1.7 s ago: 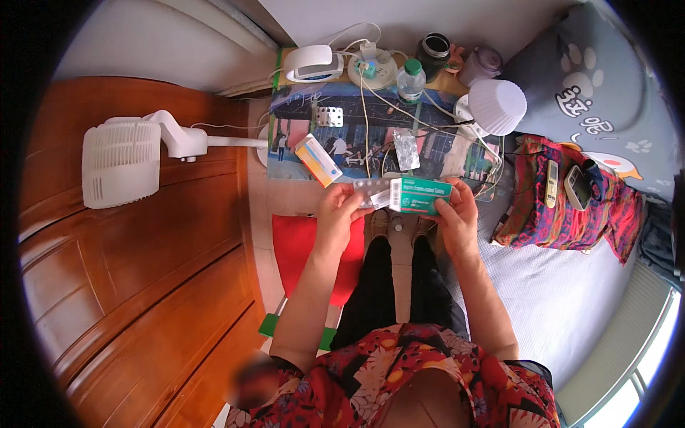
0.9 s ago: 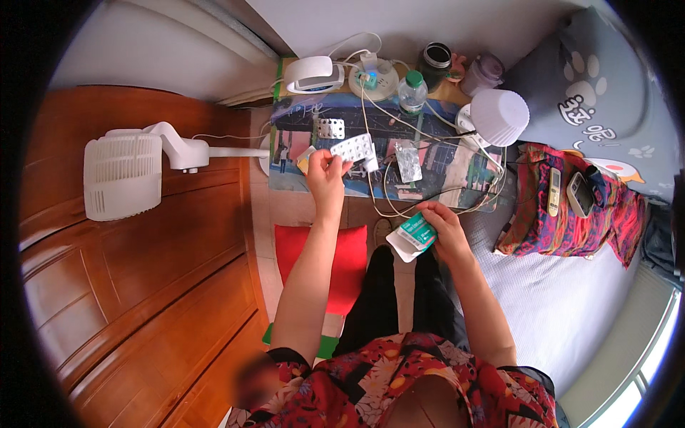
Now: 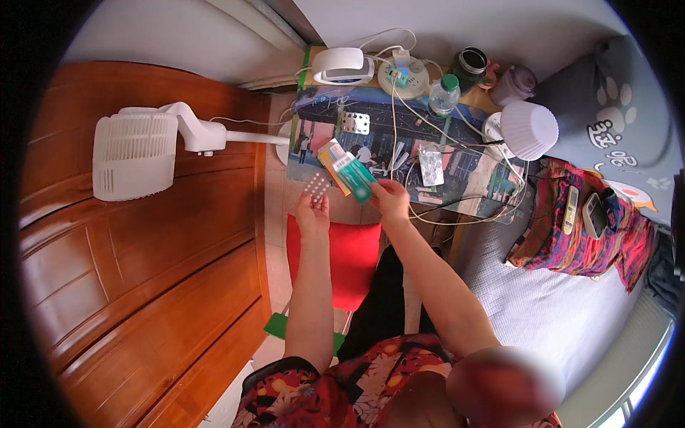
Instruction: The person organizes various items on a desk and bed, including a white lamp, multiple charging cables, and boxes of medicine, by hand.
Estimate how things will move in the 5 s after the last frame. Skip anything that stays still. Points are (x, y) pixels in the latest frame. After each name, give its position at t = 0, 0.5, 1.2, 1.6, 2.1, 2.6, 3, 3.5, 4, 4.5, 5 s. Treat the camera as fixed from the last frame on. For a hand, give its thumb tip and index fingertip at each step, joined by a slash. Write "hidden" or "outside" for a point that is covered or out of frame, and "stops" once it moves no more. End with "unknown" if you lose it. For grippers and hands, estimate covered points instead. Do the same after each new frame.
green medicine box: (354, 177) (341, 151) (342, 150) (339, 159) (339, 151) (331, 149) (333, 144) (315, 217) (371, 297) (373, 332) (375, 337)
white and orange medicine box: (333, 163) (333, 163) (333, 163) (333, 163) (345, 172) (354, 179) (352, 177) (343, 253) (404, 332) (382, 353) (384, 345)
blister pack of small round pills: (317, 187) (363, 154) (385, 117) stops
crinkled silver blister pack: (430, 165) (430, 165) (430, 165) (430, 167) (376, 114) (384, 118) (384, 118) hidden hidden hidden hidden
folded paper leaflet: (399, 156) (399, 156) (399, 156) (399, 149) (362, 159) (334, 153) (335, 146) (314, 219) (370, 297) (368, 332) (372, 337)
left hand: (306, 192)/(307, 186) (352, 163)/(349, 165) (354, 157)/(341, 148) (402, 169)/(396, 148) (365, 171)/(357, 165) (344, 156)/(321, 152) (344, 151)/(331, 142) (322, 224)/(317, 212) (377, 303)/(370, 289) (374, 336)/(368, 324) (378, 342)/(373, 333)
right hand: (372, 184)/(376, 182) (404, 209)/(400, 205) (441, 192)/(448, 183) (435, 180)/(440, 179) (389, 138)/(386, 125) (415, 261)/(413, 251) (455, 295)/(455, 288) (530, 260)/(529, 257) (508, 271)/(507, 266) (445, 284)/(443, 279) (422, 248)/(421, 238)

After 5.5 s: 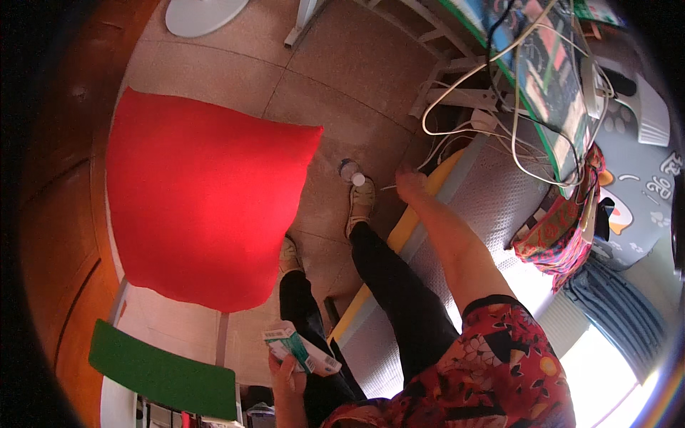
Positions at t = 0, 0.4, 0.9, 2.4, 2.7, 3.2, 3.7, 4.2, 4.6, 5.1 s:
green medicine box: (287, 347) (300, 341) (389, 382) (557, 393) (562, 411) (583, 423) hidden hidden hidden hidden
white and orange medicine box: (319, 362) (327, 355) (393, 360) (551, 384) (556, 400) (580, 409) hidden hidden hidden hidden
folded paper leaflet: (279, 348) (293, 343) hidden hidden hidden hidden hidden hidden hidden hidden
thick white power cord: (398, 185) (413, 215) (485, 364) (651, 352) hidden hidden hidden hidden hidden hidden
left hand: (290, 355)/(278, 335) (307, 351)/(291, 327) (385, 385)/(384, 357) (541, 398)/(556, 382) (545, 414)/(560, 398) (563, 423)/(581, 408) unknown
right hand: (403, 185)/(403, 180) (426, 217)/(433, 211) (477, 345)/(482, 344) (640, 347)/(648, 335) (645, 348)/(652, 336) unknown

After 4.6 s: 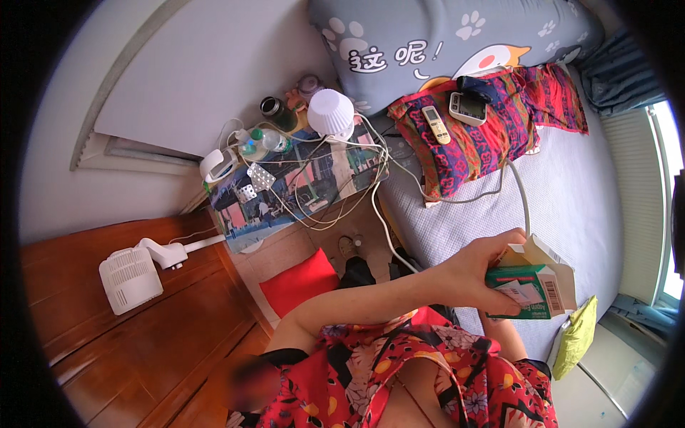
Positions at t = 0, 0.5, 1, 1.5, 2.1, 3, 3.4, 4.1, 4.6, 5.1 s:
green medicine box: (523, 292) (505, 340) (423, 362) (333, 356) (313, 249) (386, 199) (377, 199) (377, 184) (385, 184) (304, 204)
white and orange medicine box: (532, 255) (527, 293) (428, 298) (324, 308) (306, 233) (391, 192) (380, 187) (383, 175) (391, 174) (318, 201)
folded paper leaflet: (520, 293) (500, 341) (414, 355) (331, 353) (312, 248) hidden hidden hidden hidden hidden
thick white power cord: (511, 166) (509, 165) (430, 194) (462, 172) (522, 201) (525, 212) (508, 211) (491, 228) (484, 227) (469, 215)
cream charging cable: (326, 224) (326, 224) (326, 224) (326, 224) (326, 224) (326, 224) (326, 224) (349, 222) (349, 209) (341, 206)
left hand: (510, 317)/(533, 259) (481, 362)/(523, 290) (385, 394)/(445, 315) (318, 381)/(360, 308) (313, 257)/(312, 232) (381, 206)/(384, 190) (375, 204)/(379, 189) (370, 187)/(377, 175) (378, 188)/(386, 171) (297, 215)/(315, 195)
right hand: (445, 258)/(440, 248) (494, 222)/(489, 217) (428, 213)/(424, 210) (433, 222)/(427, 223) (537, 188)/(521, 192) (539, 196)/(528, 205) (510, 196)/(498, 206) (493, 213)/(482, 227) (485, 216)/(474, 226) (465, 205)/(456, 213)

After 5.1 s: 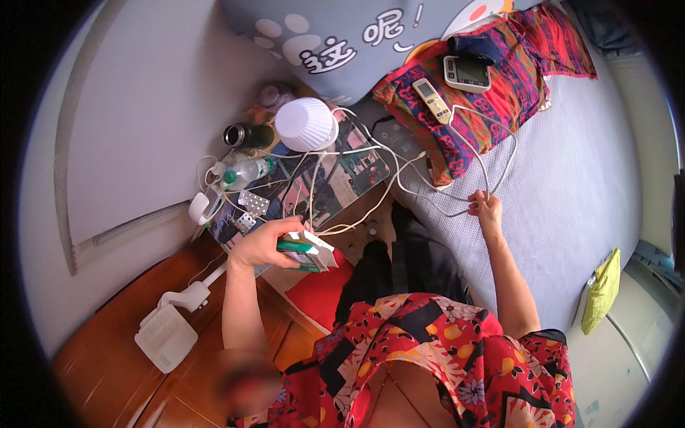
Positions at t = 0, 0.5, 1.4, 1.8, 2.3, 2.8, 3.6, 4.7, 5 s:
green medicine box: (301, 253) (279, 301) (298, 319) (303, 295) (340, 290) (357, 262) (292, 228) (242, 242) (242, 242)
white and orange medicine box: (315, 245) (297, 291) (314, 306) (317, 272) (296, 271) (324, 261) (305, 248) (258, 251) (258, 251)
thick white power cord: (484, 200) (488, 179) (396, 155) (413, 218) (376, 268) (476, 192) (487, 181) (427, 205) (424, 205)
cream charging cable: (342, 229) (307, 283) (310, 297) (294, 285) (312, 271) (320, 252) (276, 231) stops
black lamp cable: (284, 203) (265, 225) (248, 254) (263, 251) (272, 247) (281, 245) (311, 194) (311, 194) (313, 187)
left hand: (297, 267)/(309, 240) (279, 305)/(287, 289) (292, 312)/(299, 305) (311, 290)/(314, 253) (335, 278)/(352, 258) (351, 256)/(360, 247) (295, 231)/(287, 218) (304, 192)/(295, 184) (327, 188)/(326, 183)
right hand: (478, 190)/(470, 199) (486, 166)/(479, 174) (382, 155)/(373, 157) (400, 234)/(394, 237) (378, 271)/(371, 270) (465, 187)/(459, 185) (473, 176)/(467, 176) (424, 201)/(423, 206) (416, 210)/(420, 210)

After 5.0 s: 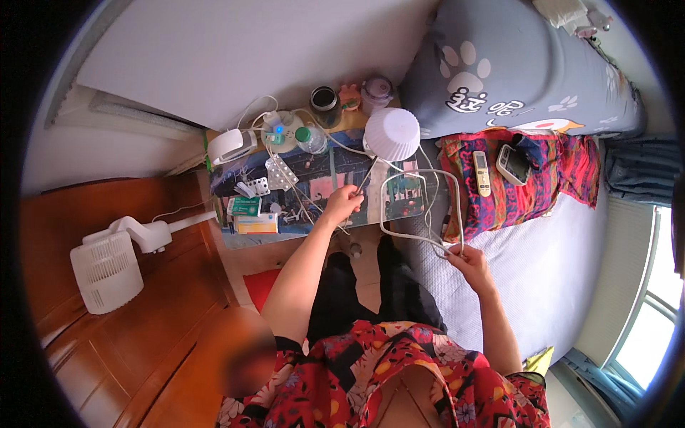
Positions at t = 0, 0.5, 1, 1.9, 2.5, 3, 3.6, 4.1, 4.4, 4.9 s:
thick white power cord: (455, 253) (451, 250) (515, 268) (438, 226) (432, 226) (413, 228) (434, 228) (412, 218) (421, 235) (446, 174)
black lamp cable: (359, 190) (364, 194) (362, 185) (362, 185) (362, 185) (373, 189) (362, 181) (373, 180) (373, 182) (370, 176)
left hand: (364, 197)/(361, 192) (358, 194)/(359, 187) (398, 193)/(405, 175) (384, 214)/(378, 210) (363, 194)/(356, 179) (368, 193)/(374, 193) (357, 188)/(359, 185) (373, 205)/(370, 201) (374, 208)/(370, 205) (372, 204)/(368, 200)
right hand: (448, 255)/(448, 255) (444, 252)/(444, 254) (531, 260)/(525, 277) (425, 221)/(425, 211) (419, 225)/(420, 225) (386, 215)/(386, 214) (420, 230)/(420, 229) (394, 226)/(389, 209) (406, 241)/(403, 226) (413, 167)/(434, 140)

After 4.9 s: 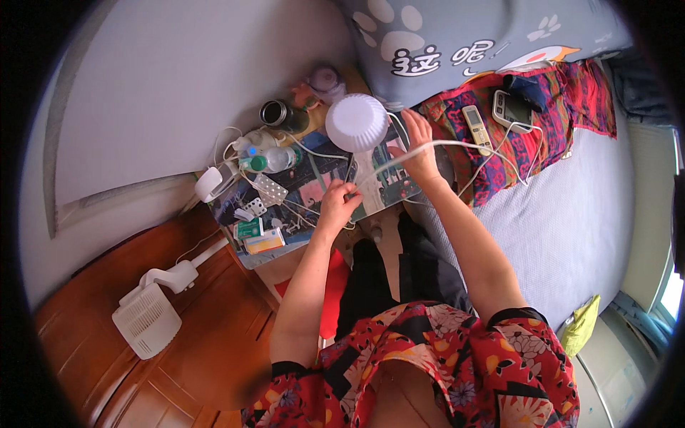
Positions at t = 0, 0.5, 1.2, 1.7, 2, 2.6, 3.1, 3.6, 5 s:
white table lamp: (358, 122) (356, 124) (361, 131) (437, 152) (433, 162) (490, 164) (473, 133) (489, 87) (444, 121)
thick white power cord: (433, 144) (434, 179) (437, 188) (440, 230) (452, 243) (462, 251) (443, 204) (455, 158) (433, 175)
cream charging cable: (308, 220) (308, 220) (308, 220) (308, 220) (308, 220) (308, 220) (333, 240) (300, 294) (144, 320)
black lamp cable: (348, 173) (348, 173) (345, 175) (382, 179) (365, 194) (370, 195) (380, 212) (335, 243) (167, 335)
left hand: (361, 198)/(357, 194) (352, 202)/(350, 197) (341, 204)/(339, 203) (381, 223)/(380, 214) (414, 234)/(418, 212) (436, 246)/(430, 238) (381, 232)/(378, 233) (298, 309)/(297, 309) outside
right hand: (393, 148)/(405, 113) (353, 144)/(352, 123) (361, 129)/(357, 116) (427, 154)/(437, 140) (422, 170)/(428, 155) (471, 167)/(475, 157) (457, 140)/(461, 130) (473, 96)/(478, 87) (441, 132)/(449, 116)

